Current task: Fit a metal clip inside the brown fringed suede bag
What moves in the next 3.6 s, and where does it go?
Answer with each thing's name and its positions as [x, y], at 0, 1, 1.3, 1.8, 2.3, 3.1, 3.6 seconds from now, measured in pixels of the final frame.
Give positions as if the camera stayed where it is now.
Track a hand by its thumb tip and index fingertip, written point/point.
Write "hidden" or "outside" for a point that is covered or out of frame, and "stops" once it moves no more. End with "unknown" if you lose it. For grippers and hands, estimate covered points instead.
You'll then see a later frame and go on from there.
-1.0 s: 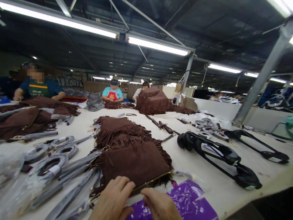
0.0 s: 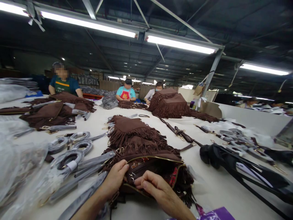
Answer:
right hand: [143, 181]/[141, 188] [144, 179]/[144, 188] [151, 184]/[153, 195] [146, 183]/[147, 192] [147, 181]/[148, 190] [142, 176]/[143, 184] [144, 179]/[143, 187]

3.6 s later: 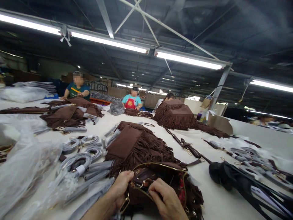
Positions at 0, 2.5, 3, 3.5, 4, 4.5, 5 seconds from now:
brown fringed suede bag: [159, 188] hidden [170, 181] [171, 179] [173, 181] [171, 184] [175, 184]
coiled plastic-wrapped strap with metal clip: [93, 153] [110, 143] [120, 174] [118, 170] [122, 172] [128, 183] [118, 185]
left hand: [138, 172]/[137, 176] [107, 149]/[109, 136] [98, 177]/[109, 168] [108, 151]/[112, 153] [126, 148]/[121, 145] [135, 166]/[137, 157] [139, 174]/[145, 165]

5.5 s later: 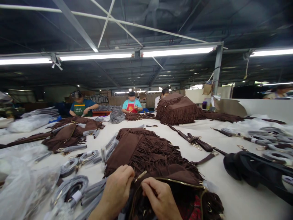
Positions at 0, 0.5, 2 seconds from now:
brown fringed suede bag: [174, 194] [178, 197] [175, 202]
coiled plastic-wrapped strap with metal clip: [124, 211] [106, 217] [104, 218]
left hand: [133, 177]/[133, 185] [156, 207]/[152, 204] [144, 192]/[145, 186]
right hand: [141, 184]/[144, 198] [162, 180]/[155, 181] [143, 184]/[144, 194]

